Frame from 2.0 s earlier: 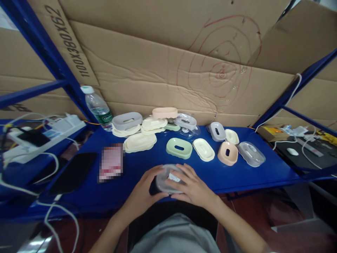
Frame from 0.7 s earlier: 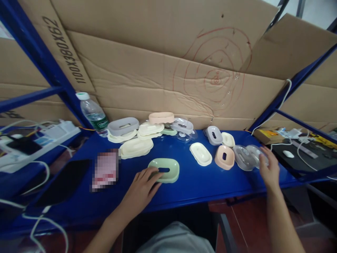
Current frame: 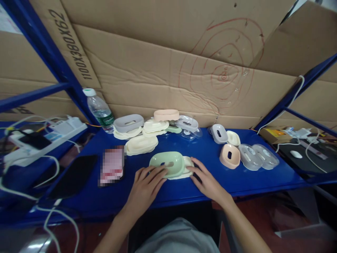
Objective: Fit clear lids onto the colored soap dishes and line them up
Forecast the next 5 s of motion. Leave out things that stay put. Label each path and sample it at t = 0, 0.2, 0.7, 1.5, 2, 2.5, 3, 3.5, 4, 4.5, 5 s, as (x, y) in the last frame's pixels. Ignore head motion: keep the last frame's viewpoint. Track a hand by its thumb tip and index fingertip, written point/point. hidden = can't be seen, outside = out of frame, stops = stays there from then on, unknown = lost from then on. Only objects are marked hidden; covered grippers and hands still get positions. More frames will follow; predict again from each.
green soap dish: (167, 163) (178, 166) (182, 163) (188, 163) (180, 167) (180, 167) (180, 168) (178, 168) (178, 170) (179, 170) (215, 146)
cream soap dish tray: (183, 169) (180, 175) hidden hidden hidden hidden hidden hidden hidden hidden hidden
clear lid: hidden hidden hidden hidden hidden (191, 134) (199, 151) (179, 166) (180, 167) (180, 167) (217, 143)
clear lid: hidden hidden hidden hidden hidden hidden (192, 152) (176, 148) stops
left hand: (162, 179)/(169, 172) (175, 179)/(180, 173) (173, 178)/(178, 170) (173, 179)/(176, 164) (173, 179)/(176, 171) (173, 179)/(176, 171) (172, 179)/(174, 163) (171, 179)/(170, 159) (171, 181)/(169, 161) (173, 182)/(170, 162) (172, 178)/(170, 159)
right hand: (193, 177)/(186, 168) (190, 181)/(187, 164) (191, 175)/(188, 165) (196, 176)/(192, 169) (223, 166)/(219, 157) (192, 138)/(196, 124) (200, 155)/(200, 147) (186, 179)/(181, 164) (187, 183)/(179, 172) (186, 184)/(180, 169) (221, 157)/(224, 142)

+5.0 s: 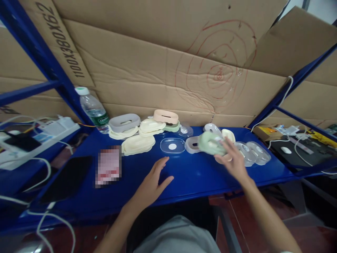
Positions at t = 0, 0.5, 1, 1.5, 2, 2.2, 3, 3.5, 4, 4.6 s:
green soap dish: (212, 144) (241, 130) (241, 134) stops
clear lid: (213, 141) (242, 129) (242, 132) stops
clear lid: (173, 145) (173, 145) (175, 144) (176, 146) (172, 155) (173, 155) (180, 143) (182, 148) (178, 147) (178, 148)
gray soap dish: (194, 145) (194, 145) (198, 142) (197, 146) (195, 148) (195, 147) (189, 148) (184, 153) (180, 152) (180, 155)
left hand: (170, 176)/(168, 158) (169, 176)/(173, 162) (169, 153)/(173, 152) (170, 149)/(171, 149) (168, 146)/(167, 140) (177, 161)/(174, 145) (181, 152)/(176, 137) (182, 155)/(179, 142) stops
right hand: (217, 154)/(220, 140) (241, 133)/(247, 129) (194, 135)/(191, 129) (190, 139)/(188, 136) (189, 138)/(187, 134) (191, 137)/(188, 133) (197, 135)/(195, 133) (190, 135)/(187, 136) (186, 139)/(182, 139) (186, 139)/(182, 139)

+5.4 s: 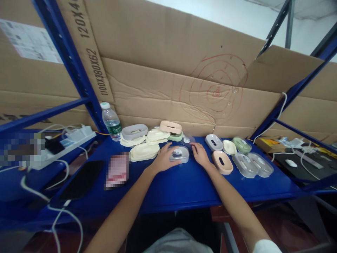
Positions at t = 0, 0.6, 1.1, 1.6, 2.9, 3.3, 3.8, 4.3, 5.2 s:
clear lid: (179, 153) (180, 153) (178, 152) (177, 152) (189, 150) (189, 150) (191, 151) (192, 152) (186, 151)
gray soap dish: (179, 155) (180, 156) (178, 155) (177, 154) (172, 157) (171, 145) (177, 150) (171, 157) (179, 158)
cream soap dish tray: (144, 151) (144, 151) (144, 151) (144, 151) (144, 151) (144, 151) (149, 151) (173, 168) (183, 164)
left hand: (180, 162)/(178, 148) (181, 162)/(179, 147) (180, 161)/(177, 147) (173, 161)/(172, 144) (169, 164)/(168, 159) (168, 150)/(166, 148) (160, 153)/(160, 147) (165, 175)/(170, 171) (177, 169)/(176, 144)
right hand: (192, 147)/(189, 145) (190, 146)/(185, 143) (181, 163)/(179, 147) (181, 162)/(180, 147) (191, 160)/(190, 147) (189, 161)/(190, 142) (183, 157)/(181, 151) (178, 165)/(175, 159) (187, 158)/(183, 150)

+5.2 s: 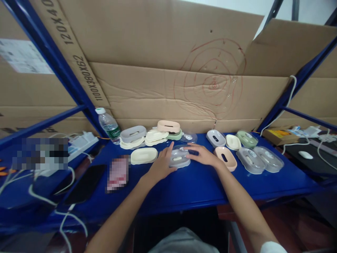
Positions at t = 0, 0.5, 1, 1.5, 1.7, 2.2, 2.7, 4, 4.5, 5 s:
clear lid: (184, 150) (178, 152) (180, 153) (177, 152) (178, 153) (210, 125) (255, 135) (269, 148) (270, 149) (271, 151)
gray soap dish: (178, 158) (178, 155) (179, 156) (177, 155) (178, 156) (209, 128) (254, 137) (269, 151) (270, 151) (270, 153)
cream soap dish tray: (144, 155) (144, 155) (144, 155) (144, 155) (144, 155) (144, 155) (139, 155) (156, 155) (157, 155) (163, 156)
left hand: (177, 169)/(174, 143) (177, 163)/(174, 146) (179, 163)/(178, 147) (176, 162)/(175, 147) (176, 163)/(175, 147) (168, 157)/(173, 146) (160, 155)/(160, 152) (171, 160)/(175, 156) (172, 160)/(176, 158) (177, 164)/(183, 155)
right hand: (186, 157)/(182, 149) (180, 162)/(177, 152) (185, 159)/(182, 150) (182, 159)/(177, 152) (182, 166)/(179, 146) (211, 136)/(217, 122) (253, 140)/(262, 132) (264, 155)/(286, 147) (267, 154)/(286, 147) (221, 160)/(224, 153)

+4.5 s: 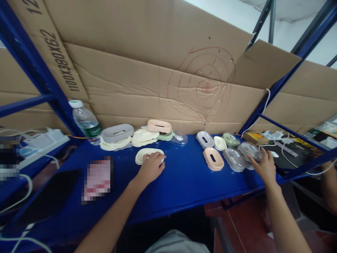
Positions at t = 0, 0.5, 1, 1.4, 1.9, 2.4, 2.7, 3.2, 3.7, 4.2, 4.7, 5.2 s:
cream soap dish tray: (149, 156) (157, 157) (160, 159) (167, 161) (169, 165) hidden hidden hidden hidden hidden hidden hidden
peach soap dish: (213, 159) (212, 158) (192, 156) (176, 150) (170, 157) (171, 157) (171, 156) (171, 158) (169, 157) (170, 157) (170, 160) (170, 161)
clear lid: hidden hidden hidden hidden hidden hidden hidden (178, 137) (189, 139) (171, 153) (170, 157) (170, 157)
left hand: (163, 162)/(166, 159) (168, 166)/(175, 156) (162, 166)/(167, 155) (165, 168)/(165, 147) (167, 168)/(170, 157) (168, 168)/(170, 158) (167, 167)/(170, 157) (166, 167)/(169, 157) (167, 164)/(166, 147) (167, 166)/(164, 145) (168, 170)/(166, 150) (168, 169)/(166, 149)
right hand: (248, 154)/(262, 148) (210, 160)/(212, 153) (193, 164)/(187, 157) (180, 156)/(174, 150) (175, 168)/(166, 161) (173, 169)/(166, 163) (173, 169)/(166, 164) (174, 143)/(174, 132) (191, 141)/(191, 134) (177, 160)/(175, 150) (178, 165)/(174, 155) (177, 169)/(174, 156)

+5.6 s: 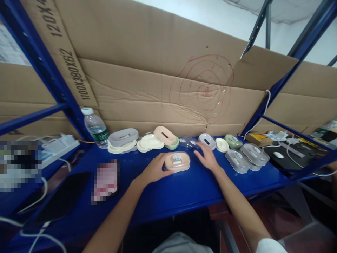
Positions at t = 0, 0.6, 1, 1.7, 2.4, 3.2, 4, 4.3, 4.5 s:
peach soap dish: (177, 162) (169, 160) (156, 160) stops
clear lid: (177, 160) (169, 157) (157, 157) stops
gray soap dish: (207, 141) (208, 139) (192, 168) (174, 172) (173, 168) (185, 167) (185, 163) stops
cream soap dish tray: (222, 145) (222, 145) (222, 145) (219, 139) (182, 179) (185, 175) hidden hidden hidden
left hand: (173, 172)/(173, 154) (162, 169)/(164, 153) (173, 182)/(178, 165) (166, 185)/(170, 180) (164, 184)/(167, 177) (177, 177)/(177, 173) (179, 172)/(182, 169) (179, 171)/(182, 169) (178, 170)/(180, 169)
right hand: (195, 152)/(195, 144) (212, 144)/(211, 143) (204, 176)/(199, 172) (216, 139)/(219, 139) (191, 177)/(188, 173) (187, 178)/(183, 171) (180, 154)/(178, 155) (188, 149)/(189, 139) (191, 146)/(189, 140)

